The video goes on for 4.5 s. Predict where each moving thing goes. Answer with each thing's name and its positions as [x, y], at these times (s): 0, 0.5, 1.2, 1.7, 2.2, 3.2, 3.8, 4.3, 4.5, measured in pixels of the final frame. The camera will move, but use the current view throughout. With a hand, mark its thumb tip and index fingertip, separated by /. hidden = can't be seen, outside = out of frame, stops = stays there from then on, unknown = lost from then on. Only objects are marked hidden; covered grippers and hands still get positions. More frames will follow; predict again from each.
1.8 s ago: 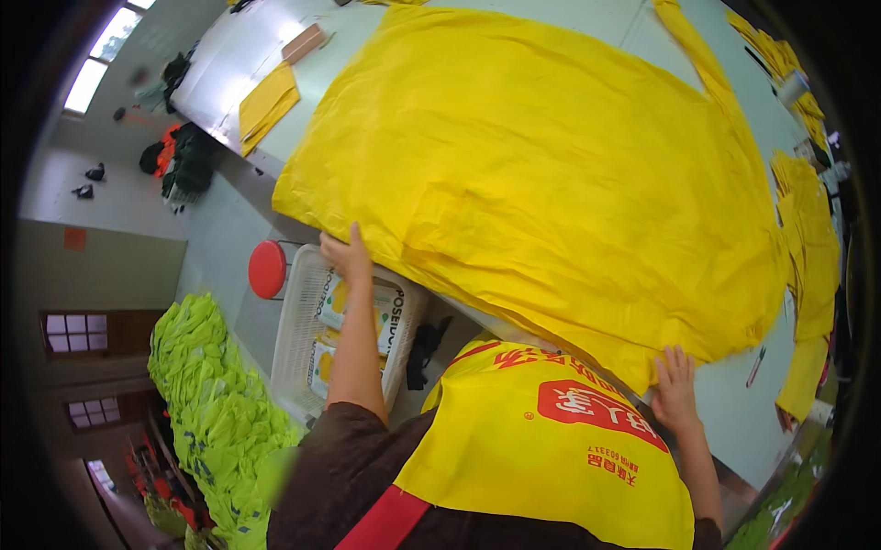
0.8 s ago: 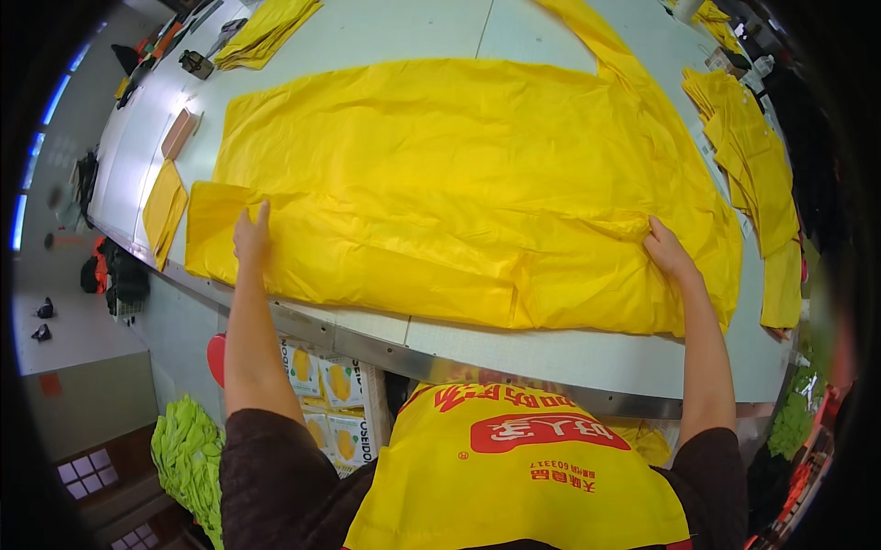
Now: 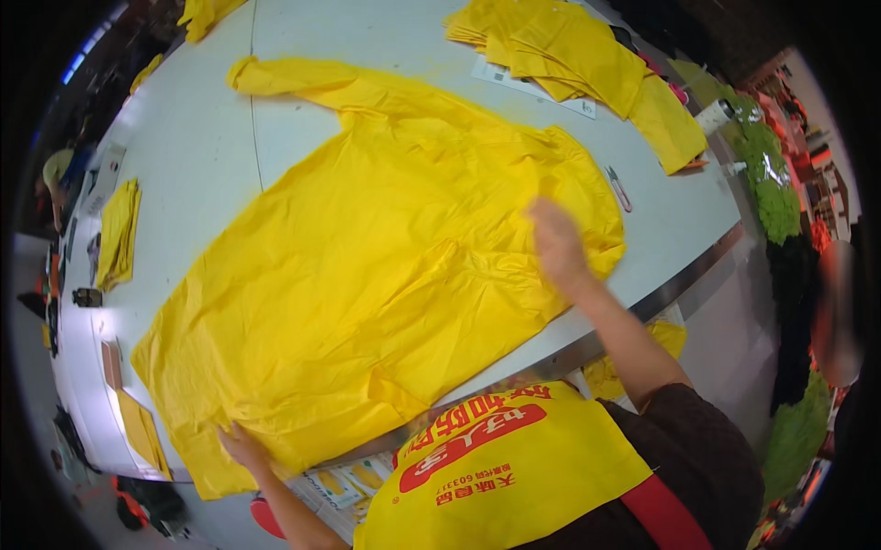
yellow raincoat: [385, 268] [367, 266] [367, 266] [369, 276] [368, 265] [353, 299] [356, 303] [338, 311] [338, 310]
pink thread snips: [619, 190] [631, 177] [640, 192] stops
left hand: [233, 420]/[219, 420] [363, 348]/[336, 327] [408, 203]/[400, 179] [436, 171]/[415, 140] [438, 174]/[418, 144] [158, 309]/[169, 305] [233, 318]/[225, 333] [224, 363]/[224, 367] [212, 327]/[191, 320]
right hand: [544, 232]/[537, 213] [622, 177]/[628, 168] [435, 84]/[439, 71] [397, 51]/[399, 51] [308, 83]/[311, 91] [486, 156]/[467, 142] [367, 200]/[362, 159] stops

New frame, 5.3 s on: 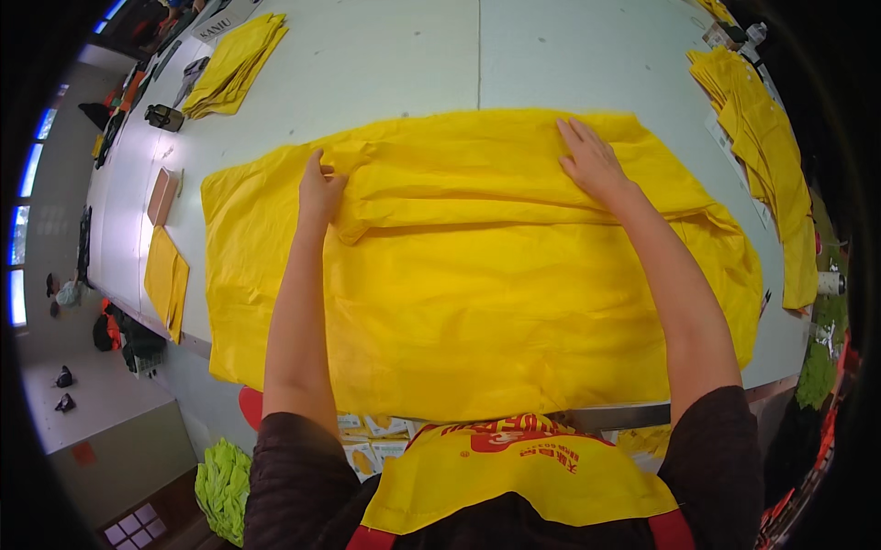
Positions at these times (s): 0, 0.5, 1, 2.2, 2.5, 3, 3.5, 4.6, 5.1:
yellow raincoat: [475, 268] [476, 261] [444, 354] [393, 301] [401, 282] [406, 282] [435, 278] [499, 256] [518, 244]
left hand: [336, 170]/[315, 145] [316, 165]/[320, 144] [261, 357]/[261, 342] [226, 330]/[218, 324] [238, 308]/[234, 305] [238, 319]/[236, 310] [239, 326]/[239, 319] [328, 321]/[327, 307] [358, 290]/[359, 278]
right hand: [571, 156]/[561, 121] [637, 141]/[626, 123] [684, 368]/[671, 349] [416, 331]/[407, 304] [330, 378]/[328, 346] [281, 356]/[287, 330] [315, 399]/[299, 370] [334, 234]/[334, 222] [363, 298]/[366, 290]

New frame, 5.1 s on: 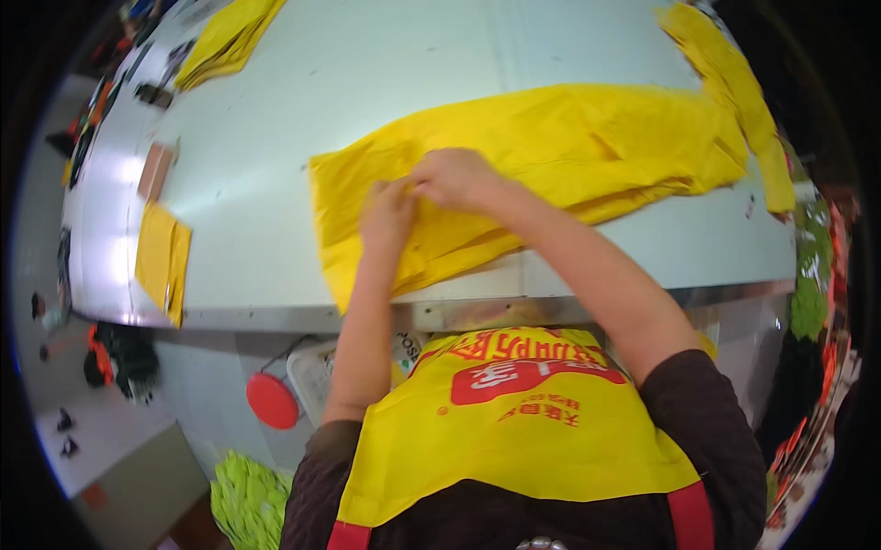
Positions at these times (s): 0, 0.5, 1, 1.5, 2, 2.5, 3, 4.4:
yellow raincoat: [530, 168] [557, 153] [527, 165] [510, 161] [525, 159] [528, 161] [528, 161] [536, 154]
pink thread snips: [750, 206] [750, 206] [741, 222] [574, 157] [446, 241] [436, 220] [730, 217] [751, 273]
left hand: [407, 195]/[405, 184] [384, 199]/[380, 199] [411, 204]/[404, 211] [426, 219]/[418, 216] [399, 232]/[400, 227] [410, 234]/[411, 233] [413, 408]/[402, 408] [350, 275]/[343, 255]
right hand: [419, 193]/[419, 189] [728, 183]/[732, 181] [743, 207]/[739, 210] [580, 142]/[559, 172] [444, 224]/[446, 251] [441, 209]/[439, 230] [726, 219]/[721, 218] [403, 213]/[420, 196]

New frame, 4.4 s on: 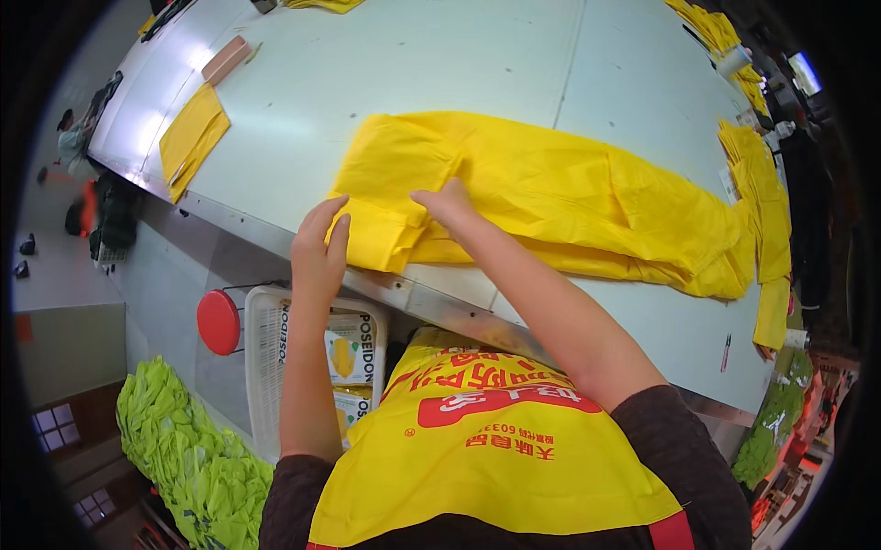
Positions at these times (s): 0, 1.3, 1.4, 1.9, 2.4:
yellow raincoat: [557, 199] [537, 172] [547, 173] [533, 176] [533, 176]
left hand: [348, 222]/[349, 202] [371, 185]/[349, 164] [340, 194]/[322, 181] [368, 324]/[352, 315] [438, 398]/[435, 395]
right hand: [417, 197]/[438, 191] [379, 205]/[384, 173] [372, 226]/[368, 201] unknown

